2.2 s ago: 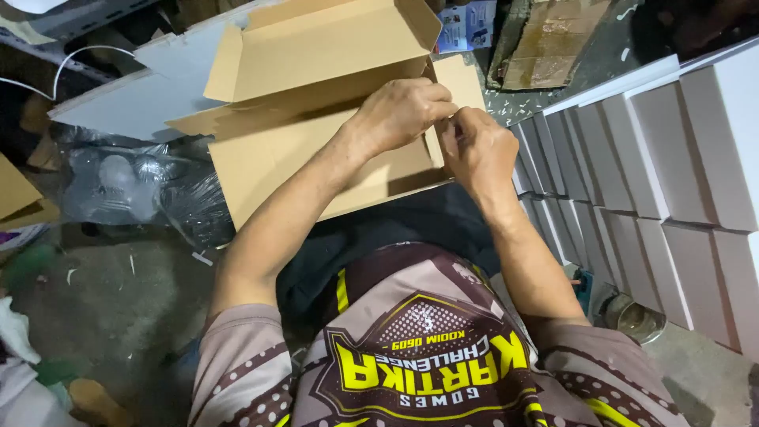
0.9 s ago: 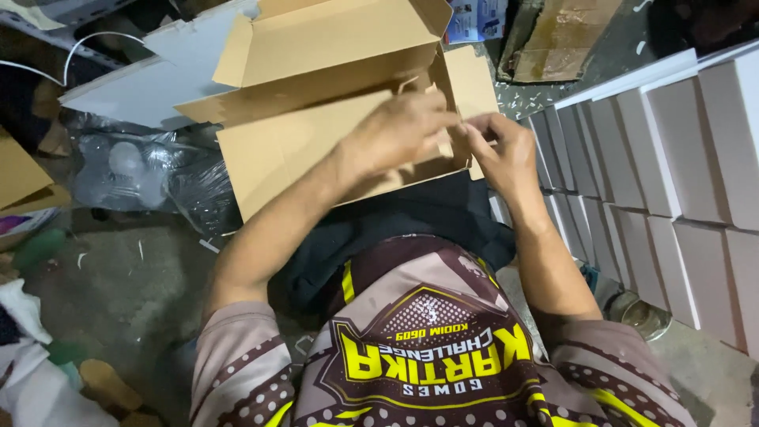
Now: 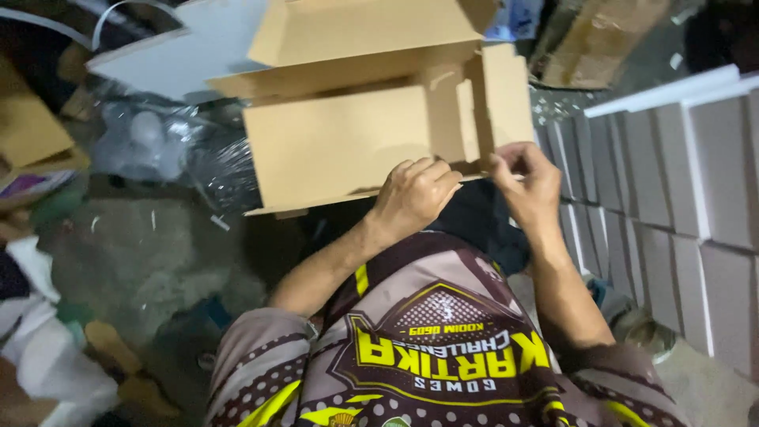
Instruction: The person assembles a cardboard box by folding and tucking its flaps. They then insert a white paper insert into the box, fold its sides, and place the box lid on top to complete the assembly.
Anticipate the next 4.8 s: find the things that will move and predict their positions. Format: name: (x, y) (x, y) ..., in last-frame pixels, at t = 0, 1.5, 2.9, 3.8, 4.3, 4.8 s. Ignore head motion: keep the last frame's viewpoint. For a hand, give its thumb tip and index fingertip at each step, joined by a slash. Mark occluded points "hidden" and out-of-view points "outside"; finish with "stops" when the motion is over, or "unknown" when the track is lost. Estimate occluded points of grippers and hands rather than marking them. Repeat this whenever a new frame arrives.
white and brown cardboard box with hinged lid: (374, 109) (369, 122) (375, 121) (389, 108) (393, 107) (383, 115)
left hand: (458, 177)/(457, 182) (321, 234)/(314, 224) (329, 217)/(326, 211) (295, 107)/(297, 98) (301, 111)/(307, 100) (256, 126)/(222, 117)
right hand: (496, 158)/(500, 156) (361, 213)/(360, 205) (356, 211)/(356, 209) (352, 92)/(339, 66) (350, 88)/(342, 64) (350, 90)/(337, 67)

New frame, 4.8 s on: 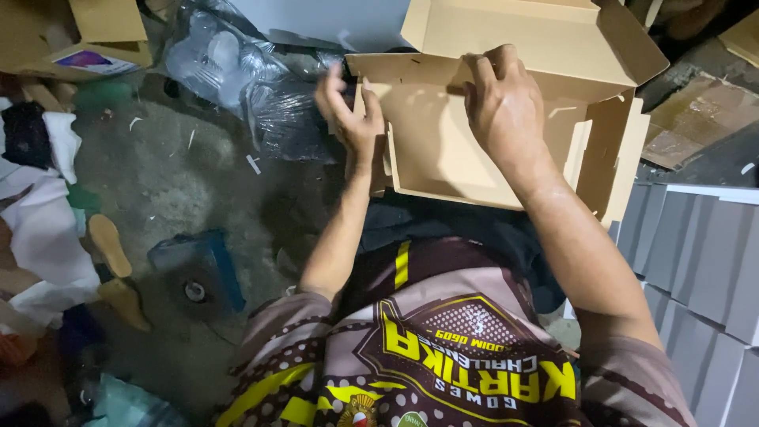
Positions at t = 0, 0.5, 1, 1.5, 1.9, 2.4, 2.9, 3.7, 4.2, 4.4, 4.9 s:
white and brown cardboard box with hinged lid: (492, 119) (495, 120) (512, 122) (521, 127) (523, 126) (523, 111) (526, 112) (533, 111) (531, 116) (533, 112) (505, 120)
left hand: (360, 86)/(335, 66) (365, 83)/(386, 78) (424, 53)/(385, 69) (438, 71)/(401, 96) (428, 83)/(394, 104) (429, 50)/(385, 67) (432, 61)/(397, 81) (430, 102)/(428, 92) (426, 102)/(420, 104) (433, 121)/(421, 103) (405, 117)/(404, 113)
right hand: (472, 83)/(471, 57) (474, 85)/(471, 56) (370, 173)/(412, 177) (404, 147)/(423, 169) (400, 157)/(429, 174) (410, 152)/(426, 170) (413, 135)/(429, 159) (428, 161)/(438, 179) (430, 158)/(425, 157) (441, 189)/(444, 179) (617, 126)/(646, 106)

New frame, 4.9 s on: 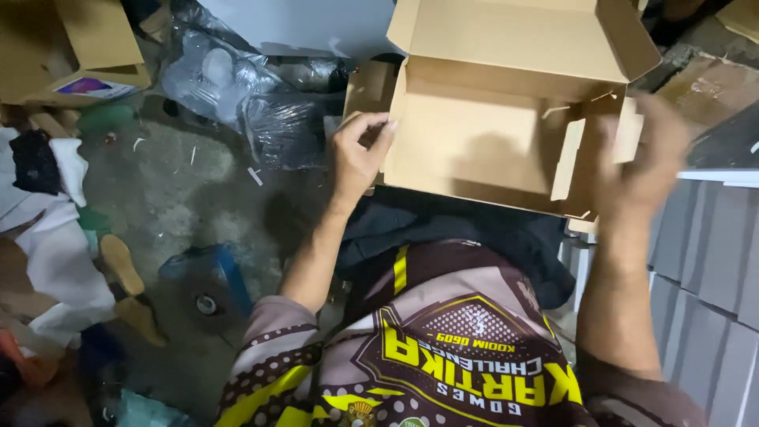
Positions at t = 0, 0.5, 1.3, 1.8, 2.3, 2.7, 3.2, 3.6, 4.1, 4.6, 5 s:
white and brown cardboard box with hinged lid: (492, 121) (500, 126) (500, 126) (498, 127) (495, 124) (503, 126) (505, 123) (505, 125) (503, 127) (491, 120) (463, 111)
left hand: (393, 125)/(392, 120) (394, 72)/(400, 55) (400, 70)/(405, 58) (392, 121)/(390, 122) (390, 124)/(388, 128) (396, 131)/(397, 130) (398, 129)/(395, 136) (375, 95)/(371, 106) (361, 74)/(360, 44) (336, 110)/(340, 102) (300, 188)/(314, 171)
right hand: (606, 120)/(636, 97) (645, 99)/(627, 85) (636, 97)/(626, 87) (628, 145)/(614, 150) (606, 161)/(607, 159) (602, 162)/(606, 173) (607, 161)/(613, 175) (501, 206)/(506, 201) (387, 199)/(415, 166) (399, 194)/(414, 196) (494, 156)/(495, 151)

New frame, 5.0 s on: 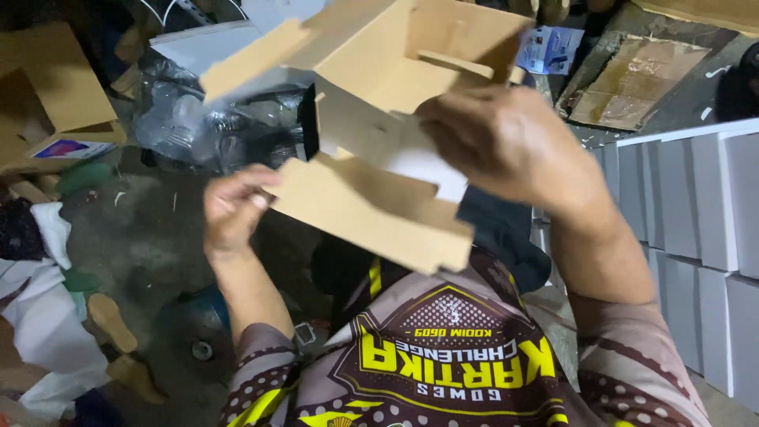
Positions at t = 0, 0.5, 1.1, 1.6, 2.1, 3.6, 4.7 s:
white and brown cardboard box with hinged lid: (397, 101) (416, 108) (424, 106) (435, 107) (430, 99) (424, 94) (404, 91)
left hand: (264, 198)/(277, 181) (352, 185)/(355, 176) (413, 96)/(419, 88) (448, 90)/(450, 84) (438, 80)/(437, 75) (439, 96)/(438, 93) (374, 138)/(358, 119)
right hand: (424, 131)/(424, 127) (466, 90)/(460, 91) (502, 195)/(529, 128) (480, 170)/(506, 118) (487, 163)/(503, 107) (489, 128)/(497, 105) (458, 86)/(478, 82)

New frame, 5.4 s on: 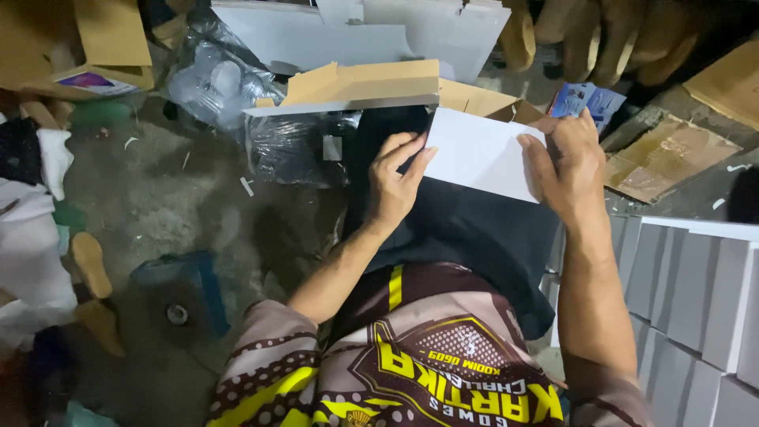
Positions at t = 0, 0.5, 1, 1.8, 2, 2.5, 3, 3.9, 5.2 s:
white and brown cardboard box with hinged lid: (474, 128) (484, 130) (489, 132) stops
left hand: (435, 151)/(428, 135) (432, 164)/(417, 140) (424, 179)/(414, 163) (425, 169)/(421, 155) (425, 163)/(425, 153) (429, 158)/(425, 155) (422, 158)/(418, 155) (426, 140)/(428, 135) (432, 150)/(416, 130)
right hand: (521, 138)/(534, 136) (537, 180)/(589, 149) (548, 213)/(568, 200) (554, 199)/(555, 192) (552, 194)/(549, 192) (558, 190)/(558, 185) (550, 192)/(552, 189) (562, 174)/(570, 157) (563, 173)/(557, 159)

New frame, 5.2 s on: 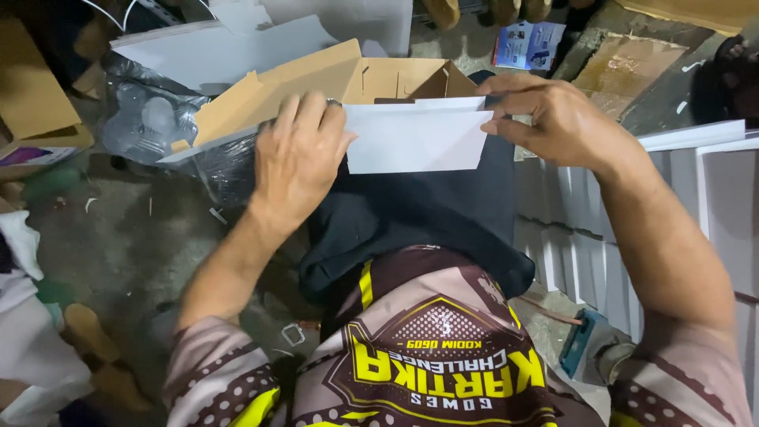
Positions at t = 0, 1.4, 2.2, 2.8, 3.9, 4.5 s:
white and brown cardboard box with hinged lid: (409, 109) (412, 111) (412, 109) (409, 106) (406, 106) (370, 112)
left hand: (356, 138)/(329, 125) (361, 144)/(353, 122) (356, 149)/(355, 116) (362, 143)/(373, 95) (353, 150)/(347, 134) (291, 144)/(297, 185)
right hand: (490, 128)/(482, 115) (488, 136)/(477, 98) (475, 138)/(470, 108) (468, 148)/(473, 111) (489, 145)/(514, 94) (404, 224)/(407, 217)

